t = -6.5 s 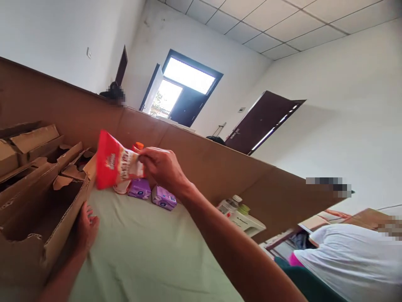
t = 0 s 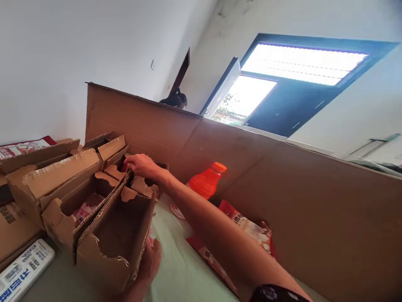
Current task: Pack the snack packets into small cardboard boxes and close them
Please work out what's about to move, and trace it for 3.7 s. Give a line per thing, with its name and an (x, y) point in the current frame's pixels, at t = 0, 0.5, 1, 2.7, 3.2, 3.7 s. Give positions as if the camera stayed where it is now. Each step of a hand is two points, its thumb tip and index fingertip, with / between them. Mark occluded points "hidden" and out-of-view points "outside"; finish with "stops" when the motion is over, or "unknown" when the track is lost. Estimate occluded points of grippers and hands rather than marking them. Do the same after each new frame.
large red rice cracker bag: hidden hidden hidden (64, 176) (57, 163) (71, 114)
right hand: (130, 164)/(124, 165) (120, 173)/(122, 170) (163, 138)/(157, 139) (78, 174)/(64, 165) (72, 152)/(70, 158) (130, 120)/(122, 126)

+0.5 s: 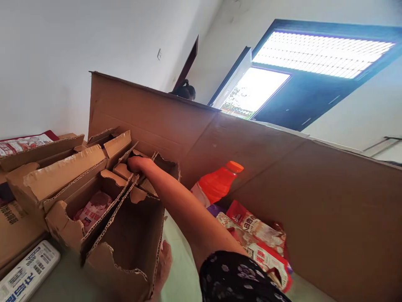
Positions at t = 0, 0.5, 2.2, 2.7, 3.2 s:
large red rice cracker bag: hidden hidden (66, 176) (58, 162) (73, 105)
right hand: (125, 172)/(126, 168) (175, 134)/(167, 135) (81, 174)/(66, 164) (74, 150)/(73, 156) (145, 113)/(134, 120)

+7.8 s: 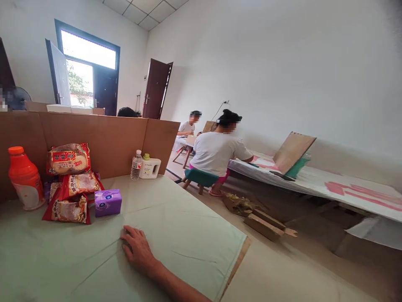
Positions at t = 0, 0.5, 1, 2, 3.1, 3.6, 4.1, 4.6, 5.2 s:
small cardboard box: hidden hidden outside hidden (64, 275) (51, 283) (64, 276) (72, 273) (164, 198)
purple tissue pack: (108, 202) (108, 202) (108, 202) (104, 208) hidden (65, 272) hidden hidden hidden
right hand: (125, 248)/(119, 240) (129, 251)/(125, 244) (108, 270)/(96, 265) (110, 214)/(105, 199) unknown

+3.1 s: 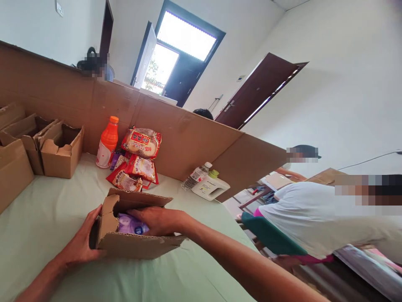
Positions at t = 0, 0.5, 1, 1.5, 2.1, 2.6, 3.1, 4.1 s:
small cardboard box: (137, 225) (151, 229) (147, 229) (146, 229) (237, 222) (228, 196) (230, 204) (230, 204)
small cardboard box: (63, 151) (63, 151) (63, 151) (63, 151) (63, 151) (63, 151) (63, 151) (81, 188)
left hand: (109, 249)/(102, 203) (115, 243)/(111, 208) (112, 225)/(121, 212) (112, 218)/(120, 206) (127, 230)/(128, 222) unknown

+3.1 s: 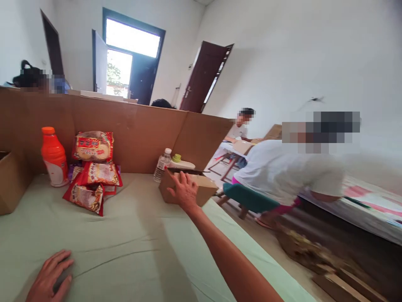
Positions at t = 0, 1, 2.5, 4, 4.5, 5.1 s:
small cardboard box: (9, 183) (27, 226) hidden (83, 251) (87, 253) (85, 254)
large red rice cracker bag: (94, 146) (94, 146) (94, 140) (73, 191) (70, 235) (44, 260)
right hand: (172, 188)/(173, 176) (116, 250)/(109, 243) (95, 137)/(104, 134) (92, 191)/(103, 177) (101, 221)/(111, 218) (77, 257)/(83, 256)

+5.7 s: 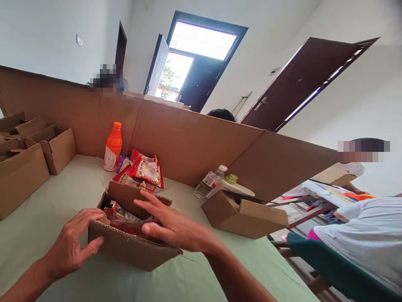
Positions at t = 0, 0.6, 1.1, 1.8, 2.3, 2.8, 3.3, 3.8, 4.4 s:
small cardboard box: (133, 228) (138, 225) (135, 224) (137, 226) (137, 226) (132, 223) (248, 278) (254, 266) (264, 266)
left hand: (99, 235)/(105, 220) (102, 224)/(109, 212) (100, 232)/(116, 221) (109, 219)/(114, 210) (107, 218)/(118, 210) (108, 215)/(118, 210) (137, 238)/(145, 226) (162, 250)/(172, 235) (212, 273)/(213, 239)
right hand: (139, 232)/(132, 204) (172, 206)/(163, 205) (176, 224)/(162, 220) (178, 230)/(168, 227) (157, 254)/(152, 222) (150, 259)/(141, 217) outside/(271, 268) outside/(274, 257) outside/(310, 269)

